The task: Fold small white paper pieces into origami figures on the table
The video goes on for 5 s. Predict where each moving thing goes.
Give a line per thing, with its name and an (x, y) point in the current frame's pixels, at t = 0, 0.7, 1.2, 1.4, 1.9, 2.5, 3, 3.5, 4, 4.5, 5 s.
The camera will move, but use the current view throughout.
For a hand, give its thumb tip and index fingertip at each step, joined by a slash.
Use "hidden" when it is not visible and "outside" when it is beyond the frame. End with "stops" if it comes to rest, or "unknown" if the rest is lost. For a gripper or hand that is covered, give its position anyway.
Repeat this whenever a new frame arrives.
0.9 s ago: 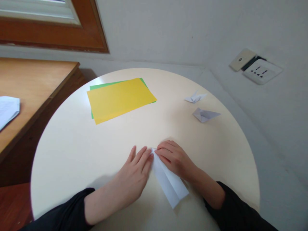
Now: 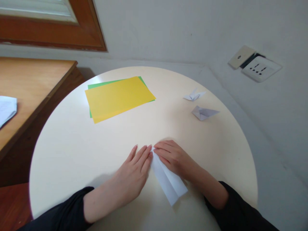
white creased rectangular paper: (167, 175) (167, 176) (167, 175) (168, 176) (168, 176) (167, 175) (168, 175) (167, 174) (166, 174) (164, 159) (156, 146)
left hand: (145, 171)/(152, 155) (145, 170)/(152, 155) (145, 169)/(152, 156) (145, 169)/(152, 156) (145, 169)/(153, 156) (146, 169)/(152, 157) (146, 168)/(153, 156) (144, 164)/(154, 153) (144, 166)/(155, 152) (148, 166)/(153, 151) (142, 163)/(151, 157)
right hand: (157, 153)/(154, 154) (157, 153)/(153, 154) (158, 153)/(153, 155) (157, 151)/(154, 154) (157, 152)/(155, 155) (157, 152)/(155, 155) (160, 154)/(153, 152) (163, 155)/(154, 149) (170, 156)/(161, 150) (164, 171)/(158, 162) (163, 163)/(156, 155)

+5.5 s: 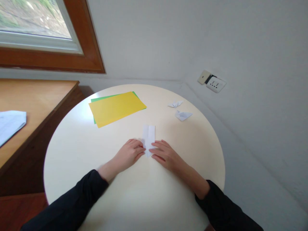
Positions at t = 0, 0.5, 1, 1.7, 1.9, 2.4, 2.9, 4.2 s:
left hand: (144, 152)/(146, 151) (144, 150)/(146, 151) (145, 148)/(146, 149) (145, 145)/(145, 147) (145, 144)/(144, 147) (146, 145)/(144, 148) (146, 145)/(144, 147) (145, 145)/(150, 142)
right hand: (153, 155)/(149, 152) (151, 154)/(149, 151) (150, 153)/(149, 147) (153, 144)/(153, 147) (153, 143)/(154, 146) (154, 144)/(156, 147) (154, 144)/(155, 147) (152, 143)/(155, 144)

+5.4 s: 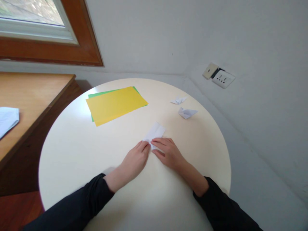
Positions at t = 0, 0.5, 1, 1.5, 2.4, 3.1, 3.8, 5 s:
left hand: (147, 151)/(151, 147) (150, 144)/(151, 144) (148, 145)/(149, 148) (146, 147)/(150, 146) (146, 148)/(150, 146) stops
right hand: (154, 149)/(150, 144) (154, 145)/(150, 143) (153, 146)/(151, 146) (153, 143)/(153, 145) stops

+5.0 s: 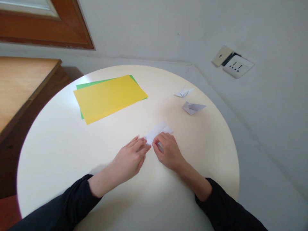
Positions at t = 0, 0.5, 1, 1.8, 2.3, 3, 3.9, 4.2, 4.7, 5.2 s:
white creased rectangular paper: (157, 133) (157, 133) (156, 133) (158, 138) (155, 148) (159, 157) (160, 159) (160, 160) (160, 163) (159, 163)
left hand: (144, 153)/(152, 147) (146, 155)/(151, 146) (146, 155)/(151, 147) (143, 152)/(149, 145) (144, 155)/(148, 146) (145, 159)/(150, 148) (145, 160)/(150, 147) (145, 159)/(151, 147) (148, 162)/(152, 149) (148, 161)/(152, 150)
right hand: (154, 143)/(154, 145) (154, 144)/(154, 145) (154, 144)/(155, 146) (164, 148)/(158, 142) (155, 148)/(152, 152) (151, 142)/(151, 140) (151, 141)/(151, 140) (153, 142)/(153, 140) (154, 141)/(155, 144) (155, 144)/(151, 146)

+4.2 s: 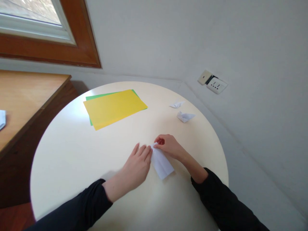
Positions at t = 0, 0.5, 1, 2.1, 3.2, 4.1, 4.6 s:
right hand: (155, 146)/(154, 144) (156, 145)/(156, 147) (157, 147)/(153, 149) (156, 143)/(156, 147) (159, 148)/(154, 150) stops

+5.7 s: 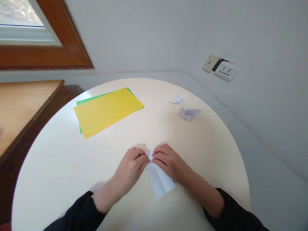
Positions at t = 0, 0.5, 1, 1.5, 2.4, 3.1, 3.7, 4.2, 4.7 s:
white creased rectangular paper: (159, 176) (159, 175) (156, 176) (155, 177) (158, 176) (158, 177) (162, 180) (162, 163) (161, 151)
left hand: (149, 158)/(149, 162) (149, 158)/(148, 162) (148, 158)/(148, 160) (148, 158)/(148, 160) (148, 158)/(149, 160) (144, 156)/(146, 160) (150, 161)/(151, 164) (143, 156)/(151, 154) (147, 161)/(148, 163)
right hand: (153, 158)/(151, 161) (151, 158)/(152, 161) (151, 157)/(152, 161) (152, 154)/(152, 158) (157, 153)/(155, 158) (157, 152)/(156, 156) (153, 156)/(155, 152) (171, 143)/(168, 141) (151, 159)/(151, 164)

